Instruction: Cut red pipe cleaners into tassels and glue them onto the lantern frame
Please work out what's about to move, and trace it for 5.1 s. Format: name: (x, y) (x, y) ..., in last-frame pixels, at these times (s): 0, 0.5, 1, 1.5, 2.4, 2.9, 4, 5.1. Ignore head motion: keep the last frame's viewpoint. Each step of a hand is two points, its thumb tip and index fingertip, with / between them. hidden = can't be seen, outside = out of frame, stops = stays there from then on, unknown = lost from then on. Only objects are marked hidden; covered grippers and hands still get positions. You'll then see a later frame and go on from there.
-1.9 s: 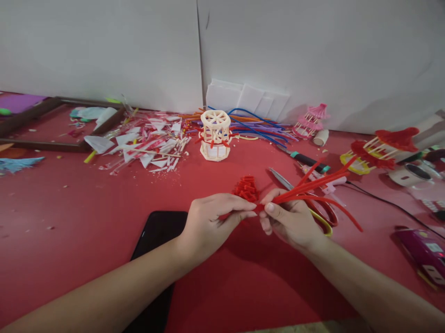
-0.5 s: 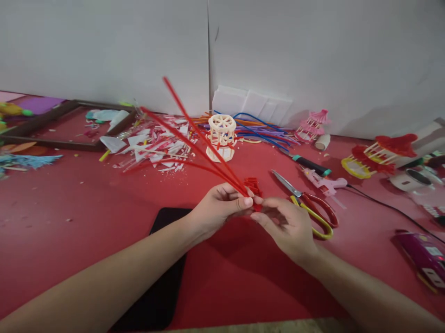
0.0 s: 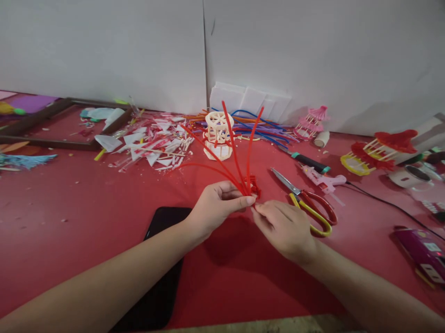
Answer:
bunch of long red pipe cleaners: (235, 171) (229, 166) (233, 169) (240, 174) (222, 164) (235, 171) (239, 173) (246, 176)
left hand: (258, 202)/(249, 199) (255, 198)/(247, 194) (255, 197)/(249, 189) (257, 203)/(251, 191) (245, 188)/(225, 187) (256, 203)/(233, 194) (258, 202)/(246, 190) (262, 212)/(243, 196)
right hand: (256, 210)/(255, 222) (256, 209)/(251, 208) (257, 210)/(252, 206) (254, 214)/(256, 212) (252, 221)/(252, 221) (259, 200)/(258, 204) (259, 213)/(252, 211) (254, 221)/(251, 204)

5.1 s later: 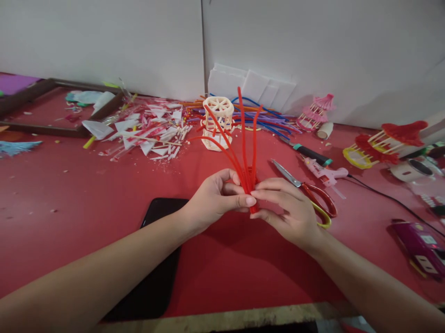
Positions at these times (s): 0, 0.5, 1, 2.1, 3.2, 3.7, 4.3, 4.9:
bunch of long red pipe cleaners: (245, 166) (249, 166) (244, 159) (246, 144) (246, 153) (246, 155) (244, 160) (235, 159)
left hand: (261, 204)/(242, 188) (262, 208)/(246, 194) (262, 200)/(248, 187) (255, 193)/(256, 187) (255, 190)/(248, 185) (255, 187)/(237, 179) (257, 193)/(232, 185) (252, 185)/(229, 182)
right hand: (252, 213)/(250, 196) (253, 213)/(249, 201) (254, 204)/(247, 216) (253, 196)/(252, 205) (252, 198)/(249, 202) (253, 202)/(253, 201) (256, 205)/(258, 209) (257, 211)/(258, 216)

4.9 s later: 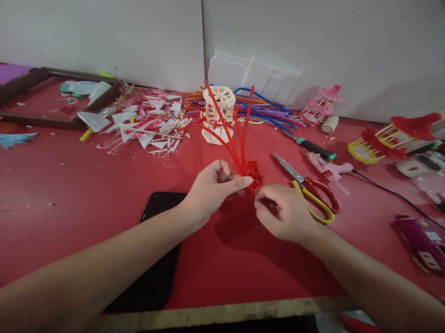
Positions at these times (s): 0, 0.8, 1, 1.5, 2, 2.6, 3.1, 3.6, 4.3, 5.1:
left hand: (254, 180)/(230, 176) (255, 185)/(230, 181) (256, 186)/(234, 179) (259, 190)/(240, 176) (259, 189)/(238, 178) (257, 184)/(236, 177) (260, 187)/(238, 179) (259, 186)/(243, 183) (260, 188)/(246, 178) (258, 185)/(242, 180)
right hand: (258, 206)/(259, 210) (256, 197)/(254, 192) (255, 196)/(254, 194) (257, 200)/(258, 204) (258, 198)/(264, 207) (259, 198)/(253, 195) (254, 201)/(254, 195) (262, 198)/(251, 195) (258, 200)/(256, 196) (256, 202)/(257, 191)

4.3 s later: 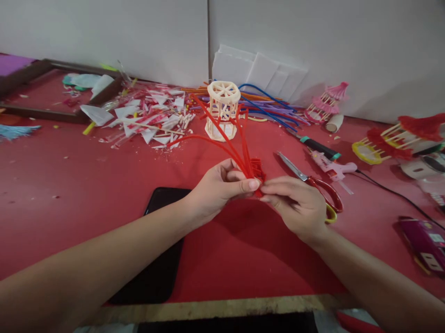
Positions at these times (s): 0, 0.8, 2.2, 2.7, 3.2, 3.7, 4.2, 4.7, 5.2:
bunch of long red pipe cleaners: (236, 155) (236, 156) (243, 149) (258, 136) (253, 139) (246, 139) (249, 142) (251, 148) (251, 146)
left hand: (264, 185)/(250, 175) (262, 182)/(245, 177) (263, 188)/(247, 178) (261, 189)/(241, 184) (254, 179)/(255, 179) (255, 175)/(233, 168) (261, 184)/(239, 173) (260, 180)/(238, 171) (261, 184)/(238, 174)
right hand: (261, 197)/(259, 193) (259, 199)/(261, 188) (256, 198)/(257, 205) (258, 195)/(262, 210) (253, 197)/(250, 198) (262, 186)/(261, 190) (255, 189)/(258, 196) (262, 196)/(256, 195) (259, 195)/(257, 193)

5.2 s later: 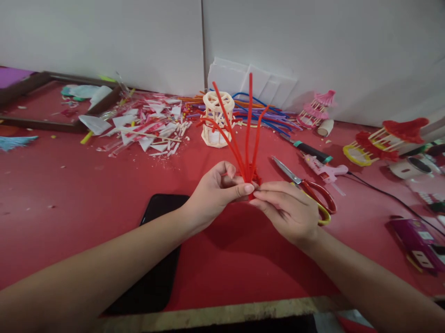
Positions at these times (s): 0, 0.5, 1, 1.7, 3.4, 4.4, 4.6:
bunch of long red pipe cleaners: (245, 153) (247, 152) (246, 152) (250, 152) (262, 167) (265, 167) (266, 168)
scissors with red and yellow handles: (304, 185) (304, 185) (304, 185) (304, 185) (328, 226) (315, 224) (314, 224)
left hand: (255, 188)/(234, 179) (257, 189)/(254, 182) (258, 189)/(253, 180) (261, 196)/(257, 182) (260, 215)/(265, 200) stops
right hand: (255, 200)/(252, 197) (254, 199)/(250, 198) (254, 203)/(252, 202) (254, 204)/(253, 206) (318, 245)/(330, 231) (306, 244)/(320, 231) (306, 243)/(319, 230)

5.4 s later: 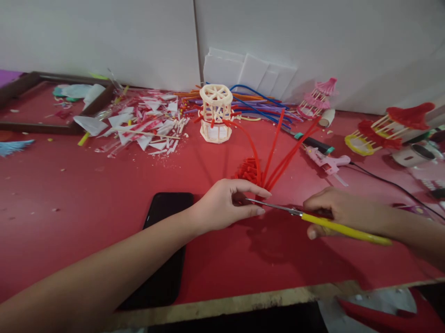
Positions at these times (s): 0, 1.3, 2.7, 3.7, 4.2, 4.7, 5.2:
bunch of long red pipe cleaners: (267, 163) (245, 133) (238, 128) (298, 152) (293, 154) (286, 157) (297, 151)
scissors with red and yellow handles: (315, 218) (310, 179) stops
left hand: (266, 214)/(269, 198) (256, 189)/(257, 167) (249, 172)/(251, 158) (261, 202)/(259, 178) (264, 212)/(261, 198) (265, 219)/(259, 206) (256, 195)/(256, 198)
right hand: (301, 237)/(324, 226) (281, 178)/(280, 180) (266, 176)/(260, 173) (270, 174)/(264, 176) (273, 181)/(266, 184) (269, 188)/(263, 195) (274, 177)/(268, 182)

